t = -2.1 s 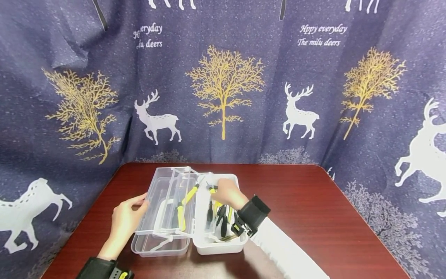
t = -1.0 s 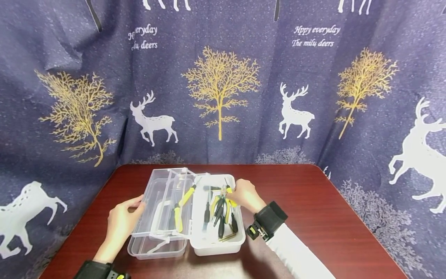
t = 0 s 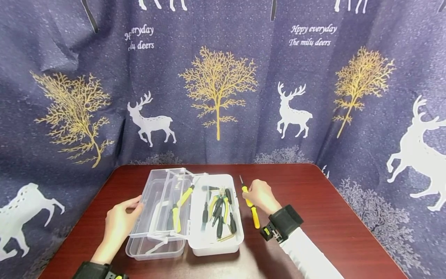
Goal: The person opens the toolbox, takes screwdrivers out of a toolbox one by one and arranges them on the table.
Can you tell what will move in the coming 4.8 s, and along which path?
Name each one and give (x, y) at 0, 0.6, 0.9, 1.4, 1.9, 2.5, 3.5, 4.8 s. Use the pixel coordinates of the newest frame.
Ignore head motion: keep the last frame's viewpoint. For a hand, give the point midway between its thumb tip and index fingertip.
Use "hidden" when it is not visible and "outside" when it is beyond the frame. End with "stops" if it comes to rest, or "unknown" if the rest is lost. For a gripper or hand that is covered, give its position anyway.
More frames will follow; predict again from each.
yellow-handled screwdriver: (246, 193) (258, 192) (267, 191) (270, 194) (269, 201) (266, 211) (264, 213) (262, 213)
right hand: (249, 197) (262, 197) (270, 197) (272, 199) (271, 206) (268, 216) (263, 218) (263, 201)

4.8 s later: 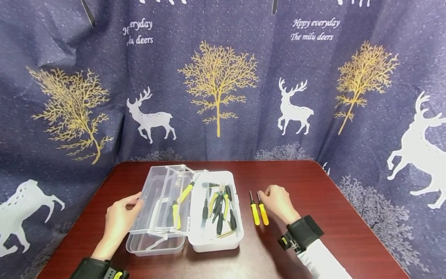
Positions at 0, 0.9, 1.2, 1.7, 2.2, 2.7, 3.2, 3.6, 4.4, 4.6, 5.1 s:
right hand: (263, 199) (213, 189) (202, 190) (188, 193) (185, 191) (186, 192) (187, 193) (187, 195) (188, 197) (188, 196) (190, 192)

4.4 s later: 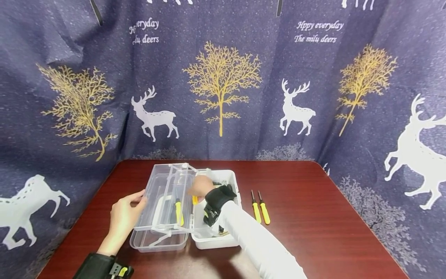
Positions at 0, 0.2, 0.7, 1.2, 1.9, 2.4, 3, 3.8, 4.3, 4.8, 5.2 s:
yellow-handled screwdriver: (195, 195) (195, 194) (197, 189) (199, 183) (201, 183) (211, 182) (226, 181) (247, 180) (259, 180) (274, 180) (281, 181)
right hand: (191, 194) (191, 194) (193, 190) (194, 186) (198, 188) (209, 187) (226, 186) (247, 184) (258, 184) (272, 183) (280, 184)

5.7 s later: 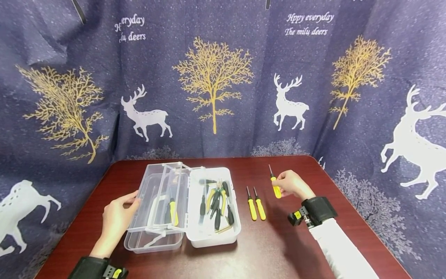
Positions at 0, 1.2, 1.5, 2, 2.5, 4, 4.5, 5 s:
yellow-handled screwdriver: (275, 183) (269, 202) (268, 202) (268, 202) (267, 202) (260, 201) stops
right hand: (275, 187) (269, 207) (268, 207) (268, 207) (268, 206) (240, 192) (220, 196) (203, 202)

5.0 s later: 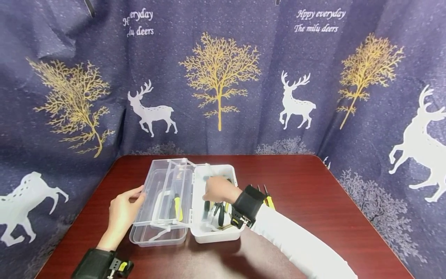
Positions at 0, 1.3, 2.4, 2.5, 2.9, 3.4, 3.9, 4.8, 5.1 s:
black-handled screwdriver: (207, 205) (194, 198) (195, 200) (195, 200) (195, 199) (194, 191) (193, 187) (210, 184) (216, 182)
right hand: (208, 199) (193, 201) (191, 200) (190, 200) (191, 199) (191, 197) (192, 193) (210, 189) (216, 187)

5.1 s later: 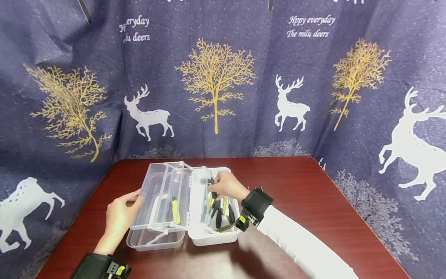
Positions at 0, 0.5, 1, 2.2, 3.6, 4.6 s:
black-handled screwdriver: (213, 184) (224, 185) (239, 184) (273, 181) (280, 194) (275, 203)
right hand: (213, 189) (223, 188) (238, 187) (274, 184) (280, 196) (274, 207)

